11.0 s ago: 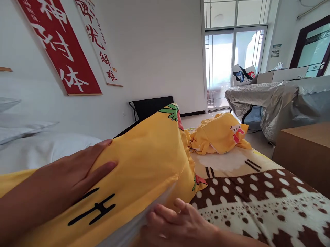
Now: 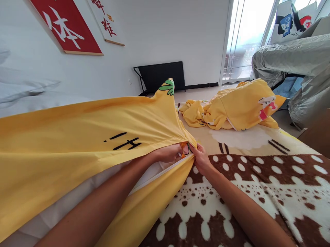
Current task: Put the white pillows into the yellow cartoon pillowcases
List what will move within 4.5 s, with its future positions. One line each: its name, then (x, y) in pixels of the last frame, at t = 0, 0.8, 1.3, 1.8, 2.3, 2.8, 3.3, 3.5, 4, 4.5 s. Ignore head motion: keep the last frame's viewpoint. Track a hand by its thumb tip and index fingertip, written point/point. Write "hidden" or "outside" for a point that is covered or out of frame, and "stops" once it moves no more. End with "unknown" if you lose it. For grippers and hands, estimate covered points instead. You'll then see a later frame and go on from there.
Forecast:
yellow cartoon pillowcase: (82, 154) (94, 154) (94, 153) (93, 153) (92, 153) (85, 152) (72, 162) (72, 165) (79, 171) (84, 169)
white pillow: (82, 192) (89, 189) (89, 188) (87, 191) (86, 191) (85, 192) (90, 199) (94, 200) (107, 219) (110, 220)
left hand: (178, 156)/(181, 159) (187, 152)/(185, 153) (182, 153)/(184, 153) (183, 151)/(185, 152) (183, 151)/(184, 152) (183, 152)/(186, 152) (187, 151)/(188, 149) (186, 151)/(187, 149) (188, 154)/(190, 148) (188, 155)/(190, 147)
right hand: (189, 144)/(187, 146) (189, 145)/(188, 145) (189, 145)/(188, 148) (188, 146)/(189, 150) (186, 150)/(185, 150) (188, 153)/(187, 153) (190, 154)/(188, 152) (190, 156)/(187, 154) (195, 159)/(190, 157) (191, 154)/(188, 152)

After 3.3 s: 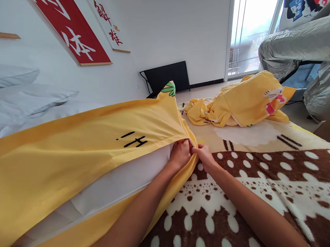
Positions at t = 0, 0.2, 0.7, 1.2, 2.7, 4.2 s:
yellow cartoon pillowcase: (90, 159) (90, 162) (96, 167) (100, 165) (105, 161) (121, 162)
white pillow: (106, 191) (109, 191) (121, 209) (123, 209) (118, 200) hidden
left hand: (190, 148)/(191, 147) (189, 148)/(191, 147) (191, 152)/(193, 146) (191, 152)/(194, 145) (189, 153)/(194, 148) (122, 95)/(122, 101)
right hand: (193, 152)/(191, 149) (193, 153)/(190, 152) (198, 156)/(192, 154) (194, 152)/(192, 150) (194, 151)/(195, 146) (195, 137)/(196, 144)

